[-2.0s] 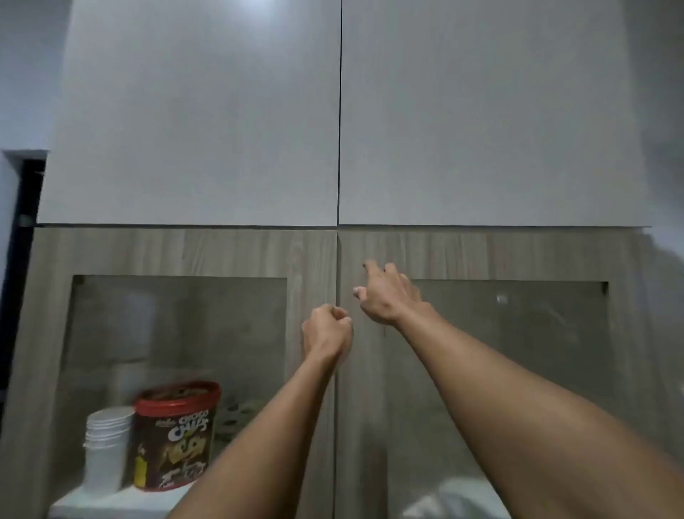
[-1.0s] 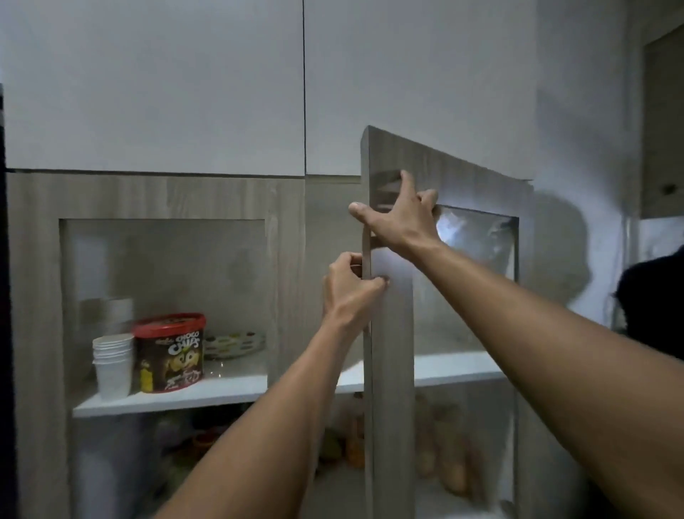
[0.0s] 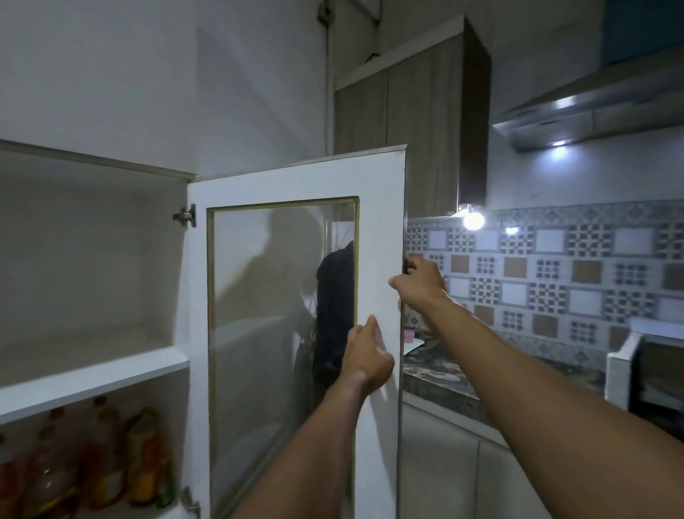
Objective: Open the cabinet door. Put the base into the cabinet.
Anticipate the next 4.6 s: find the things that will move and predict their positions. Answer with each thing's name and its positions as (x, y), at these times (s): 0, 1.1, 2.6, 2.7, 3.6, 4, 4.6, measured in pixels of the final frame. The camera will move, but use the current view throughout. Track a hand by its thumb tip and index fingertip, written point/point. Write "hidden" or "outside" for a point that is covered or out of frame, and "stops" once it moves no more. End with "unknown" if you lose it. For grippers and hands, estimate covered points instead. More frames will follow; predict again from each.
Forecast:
wood-framed glass cabinet door: (291, 353) (249, 333) stops
round black kettle base: hidden hidden hidden hidden outside outside (112, 339)
left hand: (380, 357)/(378, 316) outside unknown
right hand: (393, 281)/(390, 270) (2, 406)/(24, 371) unknown

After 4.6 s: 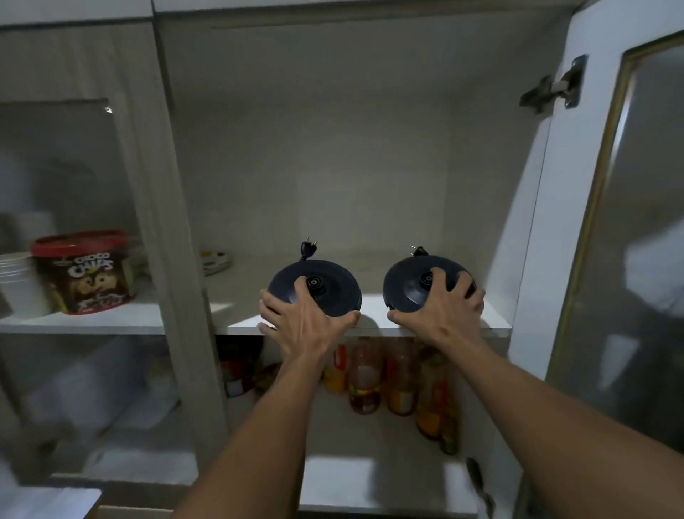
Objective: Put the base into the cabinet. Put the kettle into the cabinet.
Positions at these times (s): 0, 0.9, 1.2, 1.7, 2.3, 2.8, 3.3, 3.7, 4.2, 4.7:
round black kettle base: (315, 291) (339, 271) (338, 280) stops
round black kettle base: (429, 286) (401, 271) (402, 280) stops
steel kettle with black handle: hidden hidden hidden hidden hidden hidden hidden hidden outside (290, 266)
steel kettle with black handle: outside outside outside outside outside outside outside outside (81, 446) (420, 266)
left hand: (359, 311)/(304, 281) (364, 278)/(322, 261) (339, 290)/(308, 267) outside unknown
right hand: (389, 314)/(435, 271) (377, 280)/(409, 258) (372, 276)/(392, 256) (85, 465)/(114, 395) unknown

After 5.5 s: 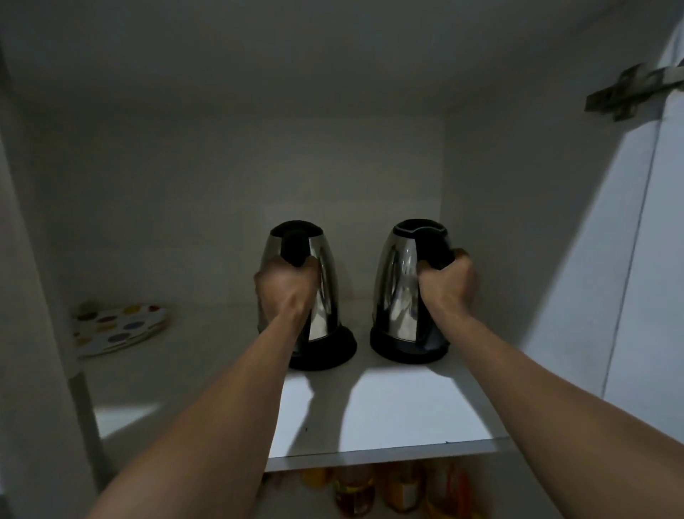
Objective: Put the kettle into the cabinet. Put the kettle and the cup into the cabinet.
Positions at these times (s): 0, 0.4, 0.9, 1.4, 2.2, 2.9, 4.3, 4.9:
round black kettle base: (324, 350) (324, 350) (324, 350) (324, 350) (343, 328) (338, 319) hidden hidden
round black kettle base: (409, 350) (409, 350) (409, 350) (409, 350) (405, 329) (399, 317) hidden hidden
steel kettle with black handle: (298, 289) (309, 287) (323, 290) (312, 294) (333, 279) (335, 271) hidden hidden
steel kettle with black handle: (413, 287) (407, 289) (409, 289) (411, 290) (406, 278) (403, 270) hidden hidden
left hand: (302, 255)/(300, 276) (317, 251)/(316, 271) (336, 253)/(335, 272) (315, 269)/(306, 279) (357, 310)/(330, 298) (352, 311)/(330, 305) unknown
right hand: (421, 260)/(432, 259) (418, 260)/(430, 258) (417, 262)/(433, 259) (416, 276)/(430, 272) (404, 317)/(430, 312) (402, 319)/(426, 310) unknown

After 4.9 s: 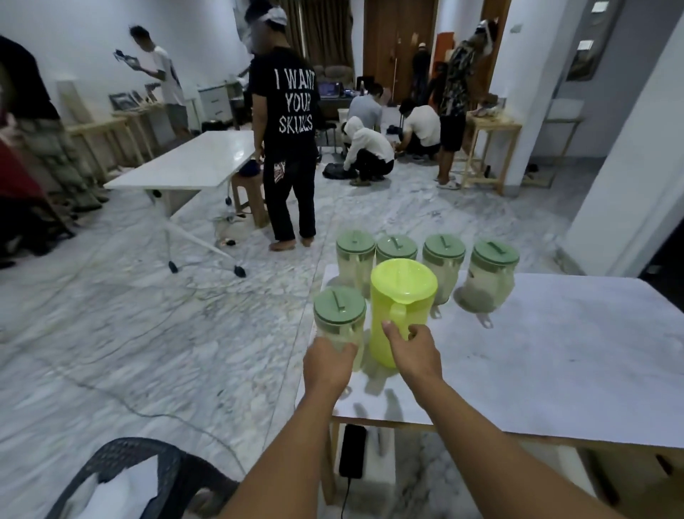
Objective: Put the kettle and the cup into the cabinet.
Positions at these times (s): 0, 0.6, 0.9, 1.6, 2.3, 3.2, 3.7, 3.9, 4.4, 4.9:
large lime-green pitcher: (401, 310) (399, 307) (440, 308) hidden hidden hidden hidden hidden hidden hidden
clear jug with green lid: (340, 324) (338, 322) (357, 307) hidden hidden hidden hidden hidden hidden hidden
left hand: (352, 340)/(335, 347) (349, 319)/(354, 343) (359, 275)/(378, 301) unknown
right hand: (388, 317)/(407, 326) (386, 307)/(385, 324) (441, 288)/(429, 301) unknown

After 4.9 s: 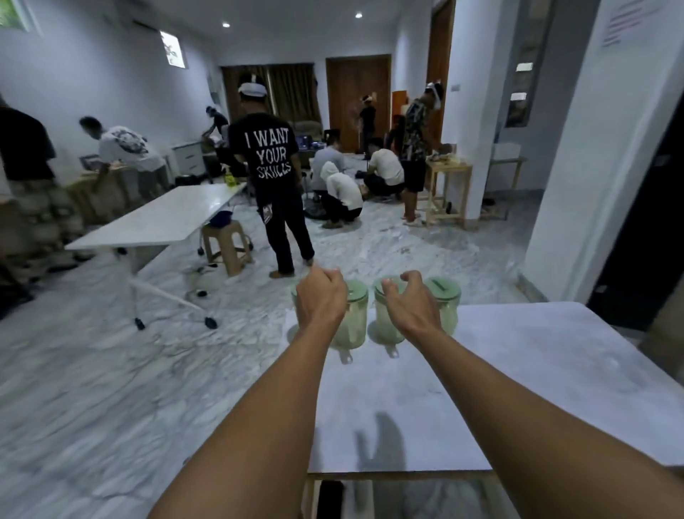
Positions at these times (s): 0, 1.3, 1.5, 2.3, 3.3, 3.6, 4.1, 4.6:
clear jug with green lid: (302, 305) (304, 297) (338, 280) hidden outside outside outside outside
clear jug with green lid: (349, 314) (361, 293) (423, 279) hidden hidden hidden hidden hidden
left hand: (330, 266)/(332, 285) (308, 267)/(315, 285) (341, 248)/(347, 269) unknown
right hand: (387, 276)/(401, 275) (357, 276)/(357, 285) (422, 253)/(417, 269) unknown

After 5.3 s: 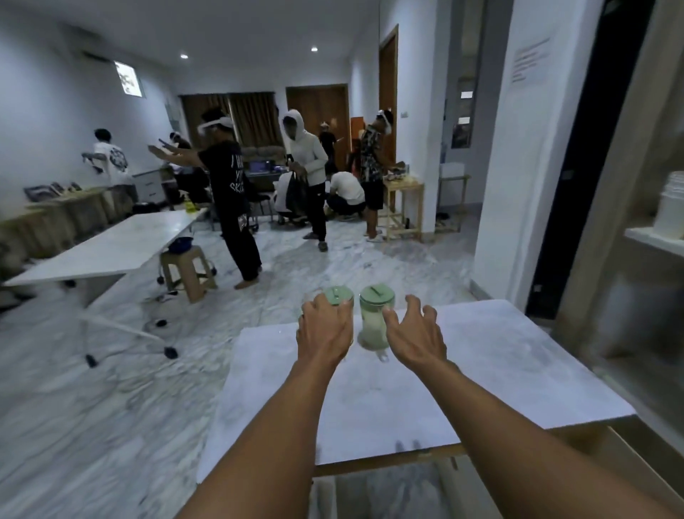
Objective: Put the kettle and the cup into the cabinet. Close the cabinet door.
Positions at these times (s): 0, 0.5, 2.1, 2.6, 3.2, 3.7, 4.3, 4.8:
clear jug with green lid: (339, 305) (339, 305) outside hidden outside outside stops
left hand: (343, 298)/(323, 298) (352, 306)/(333, 310) unknown
right hand: (388, 304)/(406, 296) (378, 310)/(395, 309) unknown

